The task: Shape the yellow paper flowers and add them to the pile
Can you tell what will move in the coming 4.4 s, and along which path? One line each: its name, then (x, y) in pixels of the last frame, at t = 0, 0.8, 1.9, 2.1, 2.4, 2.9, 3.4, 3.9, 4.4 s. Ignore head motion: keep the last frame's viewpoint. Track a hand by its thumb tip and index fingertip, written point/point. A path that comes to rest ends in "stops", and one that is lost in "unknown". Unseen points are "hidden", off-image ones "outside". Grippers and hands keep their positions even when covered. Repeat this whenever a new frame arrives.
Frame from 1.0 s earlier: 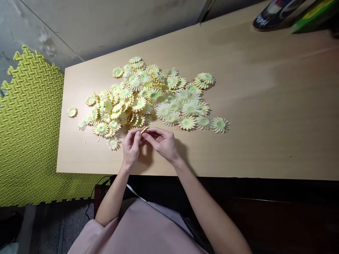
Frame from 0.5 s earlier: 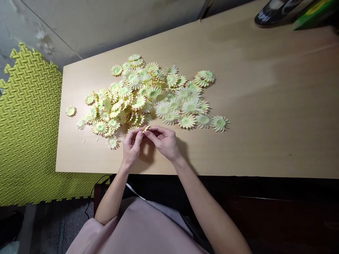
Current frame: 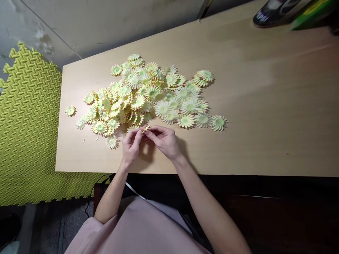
stack of yellow paper flowers: (146, 129) (146, 129) (143, 133) (143, 132) (140, 134) (132, 132) (139, 128) (144, 130) (144, 130)
pale yellow paper flower: hidden hidden hidden hidden hidden (160, 134) (160, 110) stops
left hand: (141, 133)/(144, 131) (141, 133)/(145, 131) (141, 132)/(141, 133) (141, 133)/(141, 133) (137, 131)/(138, 133) (126, 127)/(128, 131) (136, 131)/(132, 128) (137, 134)/(139, 129) (145, 136)/(142, 129)
right hand: (144, 134)/(143, 132) (145, 133)/(143, 132) (143, 136)/(142, 134) (145, 136)/(143, 134) (144, 137)/(144, 138) (163, 133)/(163, 135) (165, 118)/(166, 114) (148, 131)/(147, 128) (148, 131)/(145, 134)

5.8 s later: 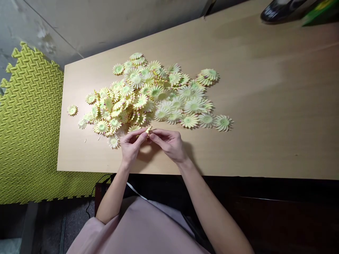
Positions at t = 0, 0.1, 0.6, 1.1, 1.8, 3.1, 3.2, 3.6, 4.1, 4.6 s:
stack of yellow paper flowers: (149, 131) (149, 132) (149, 136) (138, 131) (143, 131) stops
pale yellow paper flower: hidden hidden hidden (159, 129) (151, 117) stops
left hand: (148, 135)/(146, 131) (147, 135)/(146, 131) (149, 137)/(147, 130) (139, 132)/(133, 127) (141, 131)/(140, 127) (142, 132)/(143, 130) stops
right hand: (149, 137)/(146, 134) (150, 136)/(146, 135) (153, 135)/(149, 139) (165, 127)/(161, 128) (145, 136)/(142, 132) stops

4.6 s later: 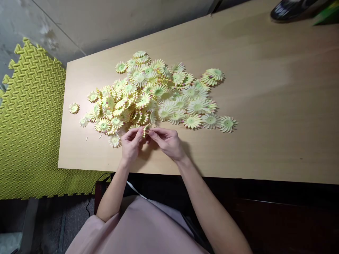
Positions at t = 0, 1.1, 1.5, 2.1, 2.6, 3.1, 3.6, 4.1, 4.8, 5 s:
stack of yellow paper flowers: (145, 131) (147, 131) (146, 130) (149, 130) (142, 131) (140, 126) (144, 128) (147, 128) stops
pale yellow paper flower: hidden hidden hidden hidden (150, 131) (162, 106) (169, 125) stops
left hand: (142, 131)/(144, 129) (143, 131)/(145, 129) (140, 130)/(145, 133) (149, 134)/(145, 128) (138, 128)/(135, 132) (134, 127)/(133, 130) (139, 130)/(141, 128) (143, 131)/(145, 128) stops
right hand: (148, 134)/(144, 134) (148, 133)/(145, 133) (149, 132)/(147, 135) (151, 131)/(148, 134) (155, 129)/(152, 134) (172, 108)/(171, 107) (144, 135)/(143, 131) (147, 133)/(146, 131) stops

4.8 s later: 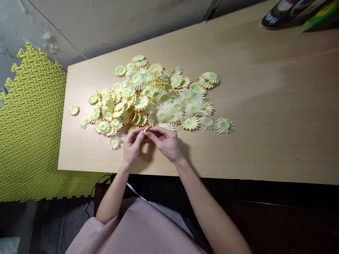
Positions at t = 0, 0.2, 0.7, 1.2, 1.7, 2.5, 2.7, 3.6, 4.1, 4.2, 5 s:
left hand: (144, 133)/(145, 130) (144, 133)/(145, 130) (142, 132)/(144, 130) (143, 133)/(144, 130) (143, 133)/(145, 131) (143, 134)/(145, 131) (143, 134)/(145, 131) (143, 134)/(145, 131) (142, 133)/(145, 130) (144, 133)/(146, 130) (137, 129)/(135, 133)
right hand: (146, 134)/(145, 132) (146, 135)/(145, 132) (147, 133)/(145, 132) (148, 134)/(144, 133) (146, 135)/(145, 133) (145, 136)/(145, 133) (146, 135)/(145, 133) (146, 136)/(146, 133) (147, 135)/(145, 132) (147, 134)/(145, 133) (153, 131)/(151, 136)

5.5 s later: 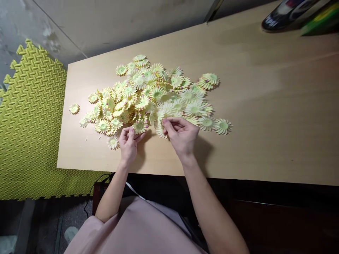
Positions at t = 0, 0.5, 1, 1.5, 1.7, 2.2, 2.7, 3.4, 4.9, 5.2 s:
stack of yellow paper flowers: (140, 126) (142, 130) (147, 131) (147, 130) (148, 131) (138, 130) (146, 131) (146, 132) (145, 133) (140, 130)
pale yellow paper flower: hidden hidden hidden hidden hidden (169, 118) (167, 110) stops
left hand: (134, 129)/(134, 132) (138, 131)/(139, 134) (146, 133)/(144, 135) (145, 134)/(143, 137) (146, 134)/(143, 138) (133, 130)/(132, 135) (142, 132)/(139, 137) (144, 134)/(142, 139) (138, 131)/(136, 136) (133, 129)/(133, 134)
right hand: (162, 120)/(164, 122) (150, 136)/(149, 134) (148, 136)/(148, 134) (147, 138)/(147, 136) (149, 135)/(148, 136) (170, 123)/(171, 124) (146, 138)/(148, 135) (149, 136)/(145, 136) (160, 130)/(160, 131) (165, 125)/(165, 123)

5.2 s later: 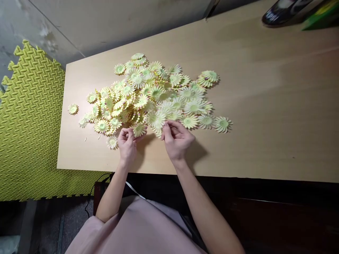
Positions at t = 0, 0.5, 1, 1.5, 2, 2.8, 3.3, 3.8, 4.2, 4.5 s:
stack of yellow paper flowers: (139, 130) (145, 130) (148, 130) (142, 132) (138, 126) (148, 128) (150, 130) (150, 131) (150, 130) (148, 129)
pale yellow paper flower: hidden hidden hidden (149, 130) (159, 122) stops
left hand: (132, 128)/(132, 133) (139, 131)/(142, 130) (143, 133)/(145, 131) (138, 130)/(139, 132) (131, 128)/(131, 131) (143, 133)/(147, 131) (146, 135)/(151, 129) (146, 135)/(150, 129) (146, 134)/(150, 130) (147, 134)/(147, 132)
right hand: (164, 124)/(164, 122) (146, 137)/(147, 133) (148, 134)/(148, 133) (152, 131)/(151, 132) (164, 124)/(164, 126) (149, 133)/(149, 131) (153, 131)/(151, 132) (154, 131)/(150, 132) (154, 131)/(150, 133) (150, 133)/(147, 135)

